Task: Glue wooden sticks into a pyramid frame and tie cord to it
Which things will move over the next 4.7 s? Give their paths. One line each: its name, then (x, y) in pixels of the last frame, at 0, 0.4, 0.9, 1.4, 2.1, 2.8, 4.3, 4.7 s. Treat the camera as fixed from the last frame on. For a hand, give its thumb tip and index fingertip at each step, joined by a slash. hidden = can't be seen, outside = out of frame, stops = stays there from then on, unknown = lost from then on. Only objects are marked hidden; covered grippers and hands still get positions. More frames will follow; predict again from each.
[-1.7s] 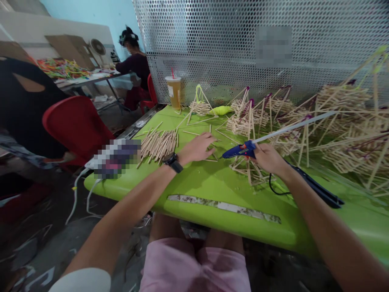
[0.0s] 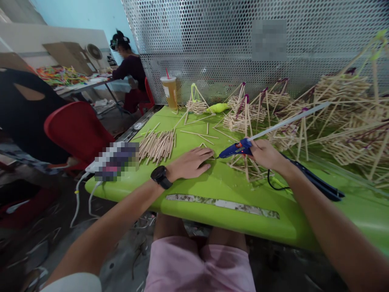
left hand: (210, 165)/(215, 155) (211, 165)/(214, 154) (210, 165)/(215, 154) (210, 165)/(215, 155) (211, 165)/(216, 154) (210, 165)/(214, 151) (210, 166)/(216, 152) (195, 129)/(199, 126)
right hand: (243, 143)/(247, 157) (242, 143)/(245, 157) (241, 143)/(243, 158) (240, 139)/(247, 158) (240, 140)/(249, 158) (242, 139)/(249, 157) (247, 131)/(248, 154) (243, 133)/(245, 155)

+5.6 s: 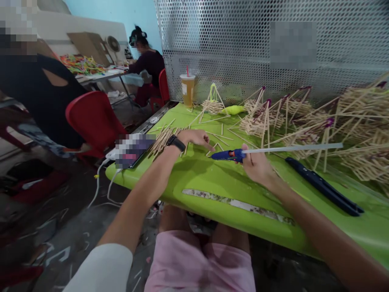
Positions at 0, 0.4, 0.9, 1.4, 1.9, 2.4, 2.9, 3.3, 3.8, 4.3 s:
blue hot glue gun: (232, 155) (245, 144) (241, 130) (237, 134) (238, 136) stops
left hand: (212, 142)/(211, 138) (212, 142)/(206, 142) (223, 153)/(216, 144) (231, 164)/(227, 152) (225, 160)/(230, 155) (226, 163)/(230, 155) stops
right hand: (238, 146)/(237, 163) (253, 135)/(248, 156) (249, 125)/(245, 139) (245, 130)/(238, 143) (248, 130)/(241, 146) (247, 133)/(241, 147) stops

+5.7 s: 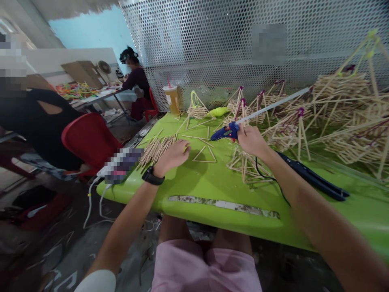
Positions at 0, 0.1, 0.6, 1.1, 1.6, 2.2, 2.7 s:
blue hot glue gun: (227, 132) (227, 132) (233, 127) (235, 123) (250, 111) (248, 112) (246, 114)
left hand: (189, 147)/(190, 148) (189, 145)/(187, 150) (199, 142)/(195, 145) (217, 150)/(202, 138) (214, 151)/(199, 136) (212, 151)/(202, 138) (208, 150)/(204, 146)
right hand: (236, 123)/(232, 141) (234, 122)/(233, 142) (238, 116)/(235, 136) (243, 112)/(237, 133) (259, 105)/(240, 121) stops

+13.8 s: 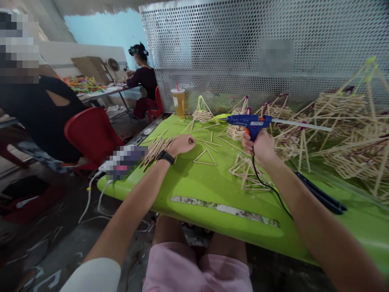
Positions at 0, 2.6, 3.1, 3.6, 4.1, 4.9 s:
blue hot glue gun: (250, 123) (246, 127) (245, 127) (242, 129) (245, 127) (237, 131)
left hand: (194, 143)/(192, 145) (194, 142)/(193, 144) (194, 142)/(193, 145) (193, 143)/(193, 142) (193, 143)/(195, 141) (202, 145)/(203, 143)
right hand: (252, 120)/(249, 136) (251, 123)/(250, 135) (248, 126)/(246, 137) (246, 127)/(245, 138) (246, 123)/(247, 138) (243, 125)/(243, 139)

